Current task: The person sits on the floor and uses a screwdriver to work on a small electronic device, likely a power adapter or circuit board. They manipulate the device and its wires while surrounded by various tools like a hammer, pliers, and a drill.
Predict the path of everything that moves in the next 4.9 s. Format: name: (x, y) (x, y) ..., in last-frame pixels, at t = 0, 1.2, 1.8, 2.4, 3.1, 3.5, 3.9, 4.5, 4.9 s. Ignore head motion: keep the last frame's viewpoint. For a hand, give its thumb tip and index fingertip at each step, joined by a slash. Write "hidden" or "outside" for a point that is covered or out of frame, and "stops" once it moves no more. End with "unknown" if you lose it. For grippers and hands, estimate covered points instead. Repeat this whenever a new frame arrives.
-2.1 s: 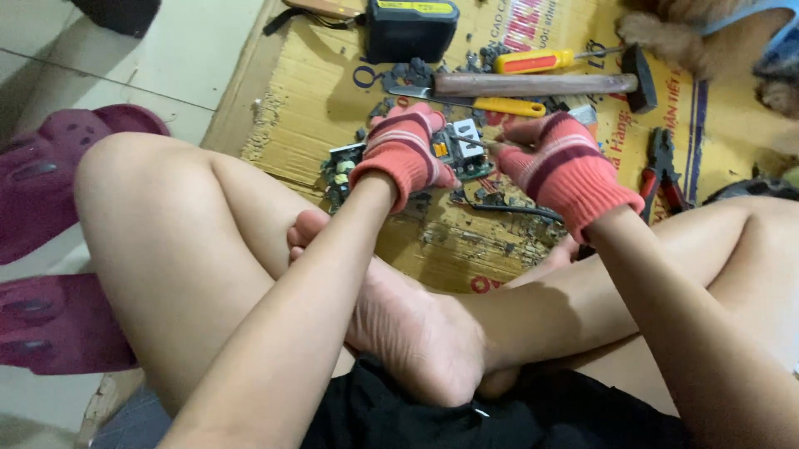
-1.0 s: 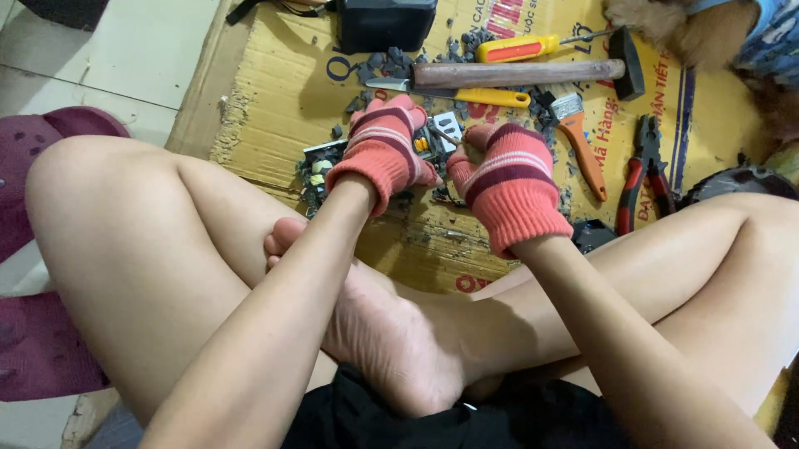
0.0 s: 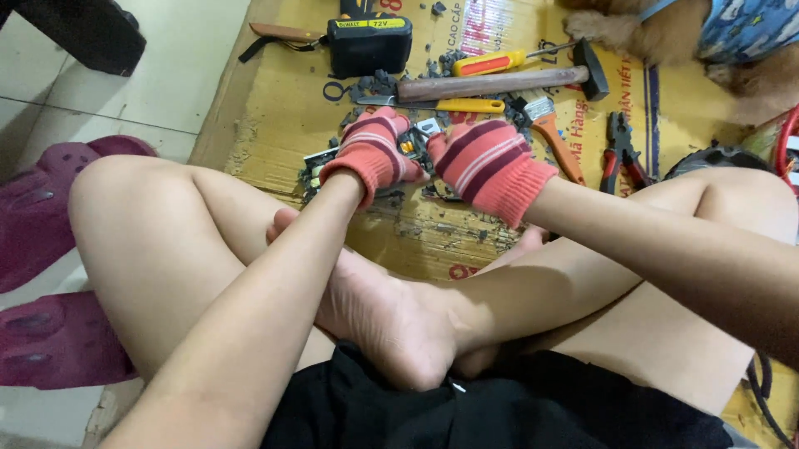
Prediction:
small screwdriver with pale handle: (429, 141) (431, 148) hidden hidden (439, 155) (450, 155) (466, 156) (460, 162) (452, 164)
left hand: (419, 173)/(406, 131) (410, 140)/(411, 125) (390, 133)/(394, 121) (377, 130)/(386, 99) (414, 186)/(405, 123) (419, 182)/(395, 127) (419, 185)/(392, 129) (416, 187)/(395, 133) (416, 189)/(396, 134)
right hand: (443, 153)/(454, 148) (445, 168)/(456, 174) (444, 164)/(452, 176) (444, 175)/(450, 173) (446, 175)/(448, 162) (456, 173)/(457, 155) (467, 169)/(474, 156) (458, 175)/(467, 161) (452, 180)/(457, 166)

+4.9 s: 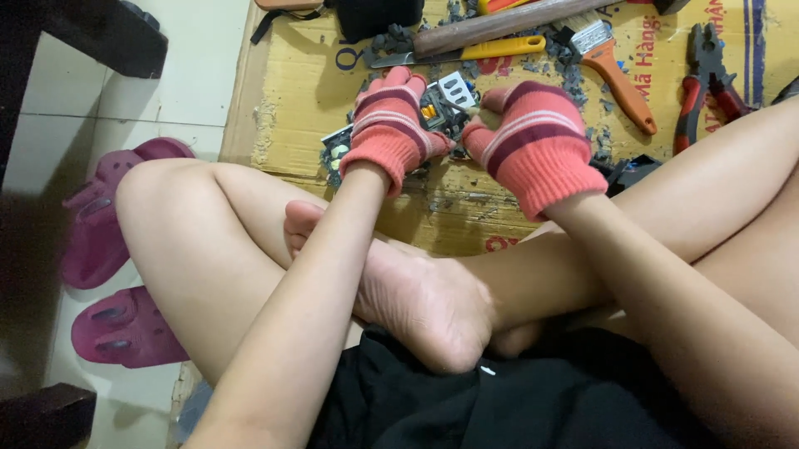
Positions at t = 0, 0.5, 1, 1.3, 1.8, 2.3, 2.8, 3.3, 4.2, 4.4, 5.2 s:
small screwdriver with pale handle: (479, 115) (475, 121) (470, 109) (475, 110) (463, 110) (462, 115) (448, 115) (446, 110) (464, 115) (468, 114) (459, 98)
right hand: (478, 135)/(487, 116) (477, 134)/(486, 128) (472, 126)/(481, 106) (478, 134)/(486, 112) (469, 126)/(488, 125) (466, 139)/(483, 127) (463, 139)/(477, 134) (459, 135)/(472, 129) (467, 133)/(478, 131) (462, 123)/(464, 119) (466, 114)/(470, 100)

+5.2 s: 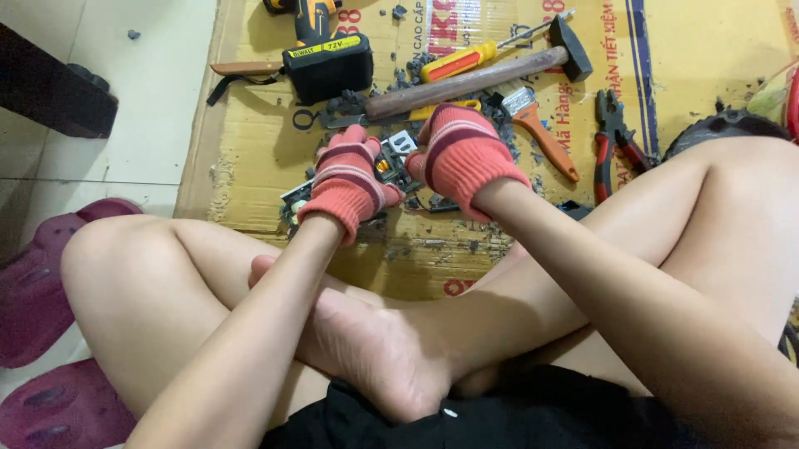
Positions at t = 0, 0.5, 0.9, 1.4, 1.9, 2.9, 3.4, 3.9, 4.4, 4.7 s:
small electronic circuit board: (356, 182) (357, 183) (356, 184) (356, 184) (355, 183) (370, 186) stops
small screwdriver with pale handle: (412, 152) (425, 154) (410, 169) (405, 168) (413, 169) (425, 173) stops
left hand: (394, 197)/(374, 155) (397, 198)/(375, 156) (398, 197)/(376, 154) (395, 197)/(374, 153) (396, 196)/(372, 154) (391, 158)/(382, 152) (390, 155)/(385, 153) (386, 154)/(381, 155) (381, 150)/(381, 152) (365, 140)/(368, 135)
right hand: (420, 165)/(422, 153) (420, 167)/(419, 148) (421, 180)/(425, 169) (422, 193)/(435, 181) (416, 183)/(419, 173) (429, 186)/(436, 182) stops

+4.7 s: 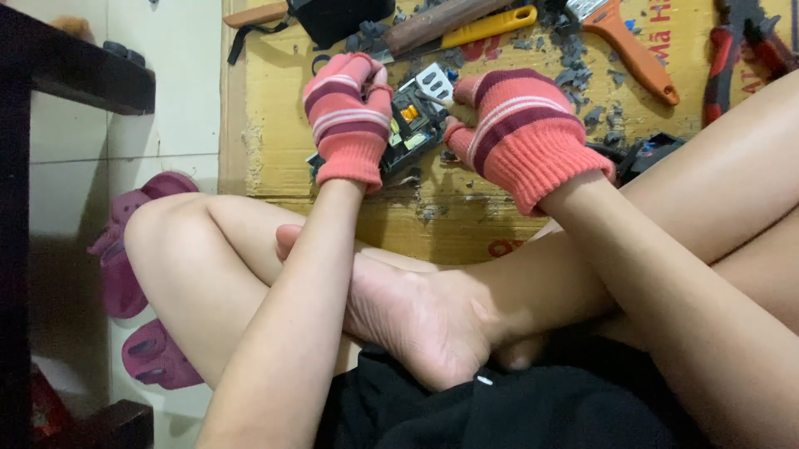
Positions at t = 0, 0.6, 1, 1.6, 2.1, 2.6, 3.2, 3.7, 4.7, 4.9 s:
small screwdriver with pale handle: (456, 110) (458, 111) (456, 107) (460, 137) (458, 135) (467, 127) (449, 128) (446, 120) (455, 124) (463, 126)
left hand: (379, 75)/(383, 69) (415, 96)/(405, 91) (429, 148)/(404, 86) (428, 151)/(402, 87) (426, 150)/(400, 87) (423, 148)/(398, 85) (425, 152)/(398, 96) (422, 150)/(401, 97) (432, 141)/(400, 81) (435, 136)/(396, 80)
right hand: (460, 127)/(473, 116) (462, 121)/(465, 114) (458, 126)/(456, 112) (476, 151)/(472, 159) (476, 152)/(456, 137) (480, 149)/(464, 139) (474, 150)/(463, 144) (463, 145)/(458, 129) (454, 149)/(454, 130) (468, 148)/(475, 121)

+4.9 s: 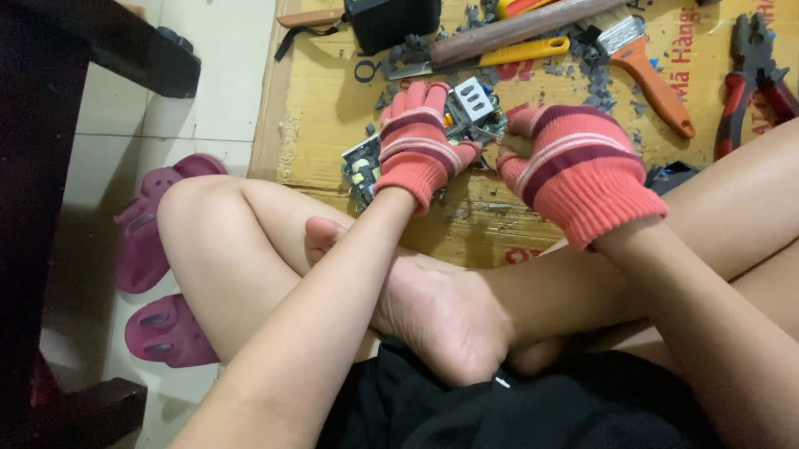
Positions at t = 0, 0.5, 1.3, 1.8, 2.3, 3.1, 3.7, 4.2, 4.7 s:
small screwdriver with pale handle: (507, 140) (500, 134) (487, 132) (489, 125) (496, 121) (500, 126) (493, 127) (489, 119) hidden
left hand: (473, 149)/(442, 93) (476, 143)/(442, 88) (470, 154)/(446, 97) (468, 152)/(443, 95) (480, 143)/(441, 91) (476, 144)/(441, 90) (481, 142)/(444, 94) (479, 134)/(449, 80) (470, 132)/(438, 85)
right hand: (511, 160)/(517, 136) (499, 149)/(511, 136) (489, 143)/(495, 146) (484, 126)/(487, 120) (502, 146)/(503, 128) (505, 146)/(514, 124) (502, 150)/(501, 121) (486, 136)/(486, 108) (464, 115)/(470, 89)

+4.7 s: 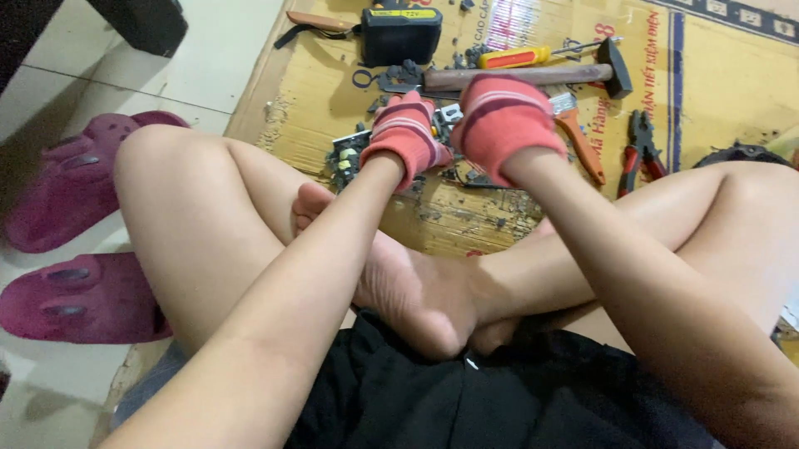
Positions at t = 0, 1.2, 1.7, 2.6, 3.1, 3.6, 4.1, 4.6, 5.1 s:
small screwdriver with pale handle: hidden (480, 152) (492, 145) (482, 149) (474, 143) (485, 113) (495, 150) (487, 157) (479, 162)
left hand: (451, 153)/(429, 111) (452, 154)/(430, 112) (453, 162)/(437, 114) (451, 163)/(436, 117) (449, 158)/(434, 110) (449, 168)/(425, 107) (419, 180)/(393, 128) (443, 168)/(420, 116) (444, 168)/(420, 118)
right hand: (459, 133)/(461, 117) (479, 137)/(481, 146) (498, 159)/(507, 135) (488, 161)/(496, 154) (476, 154)/(479, 142) (489, 126)/(491, 117) (499, 164)/(504, 155) (489, 169)/(500, 157) (484, 173)/(496, 167)

